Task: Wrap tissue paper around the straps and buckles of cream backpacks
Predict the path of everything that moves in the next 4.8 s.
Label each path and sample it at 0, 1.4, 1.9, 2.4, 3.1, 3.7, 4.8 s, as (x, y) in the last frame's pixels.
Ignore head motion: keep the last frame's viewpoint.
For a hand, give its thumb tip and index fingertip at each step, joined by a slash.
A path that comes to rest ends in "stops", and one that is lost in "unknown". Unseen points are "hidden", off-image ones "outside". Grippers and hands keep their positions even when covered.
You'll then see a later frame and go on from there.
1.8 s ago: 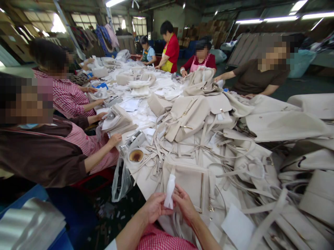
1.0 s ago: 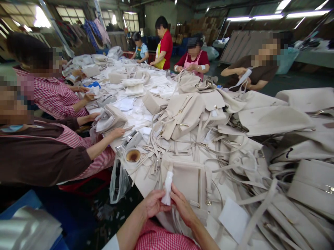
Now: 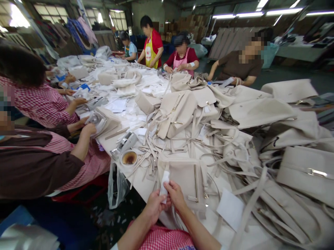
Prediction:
white tissue paper: (165, 185) (168, 174) (172, 179) (171, 180) (168, 184) stops
left hand: (169, 193)/(168, 191) (173, 184)/(169, 186) (167, 189)/(168, 189) (166, 192)/(169, 192) (168, 188)/(167, 194) (168, 188)/(170, 187) (170, 200)/(154, 181)

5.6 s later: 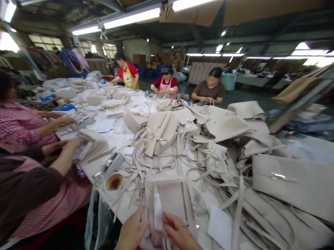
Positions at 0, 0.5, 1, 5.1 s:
cream backpack: (169, 203) (170, 194) (172, 196) (174, 207)
white tissue paper: (158, 212) (165, 205) stops
white tissue paper: (221, 226) (221, 226) (219, 221) (190, 207)
left hand: (149, 223)/(147, 207) (184, 199)/(184, 201) (194, 201)/(189, 204) (193, 206)/(191, 205)
right hand: (165, 228)/(160, 214) (193, 210)/(191, 201) (223, 221)/(224, 212) (191, 200)/(192, 205)

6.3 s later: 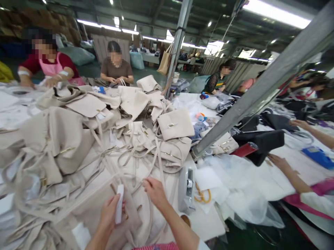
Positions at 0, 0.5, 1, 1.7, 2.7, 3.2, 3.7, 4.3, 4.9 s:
cream backpack: hidden (100, 215) (102, 219) (99, 221) (94, 222) (92, 227) (91, 226) (96, 229) (98, 227)
white tissue paper: hidden (120, 203) (121, 205) (119, 211) (117, 207) (115, 213) (113, 214) (119, 213) (123, 213)
right hand: (148, 182)/(146, 186) (190, 193)/(191, 198) (177, 221)/(184, 230) (120, 196)/(125, 198) (120, 200)/(123, 203) (111, 200)/(111, 206) (114, 193)/(108, 199) (120, 214)/(119, 213) (123, 218)/(124, 217)

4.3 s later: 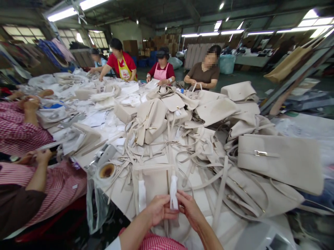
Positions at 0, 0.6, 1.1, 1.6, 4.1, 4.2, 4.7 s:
left hand: (173, 196)/(177, 200) (174, 198)/(178, 204) (175, 200)/(175, 203) (178, 198)/(176, 200) (181, 210)/(180, 209) (180, 207)/(179, 208) (174, 194)/(175, 201)
right hand: (175, 193)/(172, 192) (175, 199)/(174, 199) (174, 204)/(172, 198) (174, 193)/(173, 200) (175, 202)/(178, 210) (174, 201)/(177, 209) (171, 201)/(173, 203)

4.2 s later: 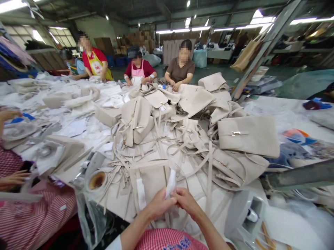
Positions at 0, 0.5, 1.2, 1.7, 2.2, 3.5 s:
left hand: (176, 197)/(176, 198) (169, 187)/(172, 193) (166, 189)/(155, 179) (167, 194)/(155, 184) (171, 199)/(156, 185) (172, 203)/(159, 183)
right hand: (170, 193)/(174, 200) (168, 194)/(170, 196) (168, 191)/(165, 192) (169, 176)/(161, 186) (167, 192)/(164, 181) (165, 195)/(165, 193)

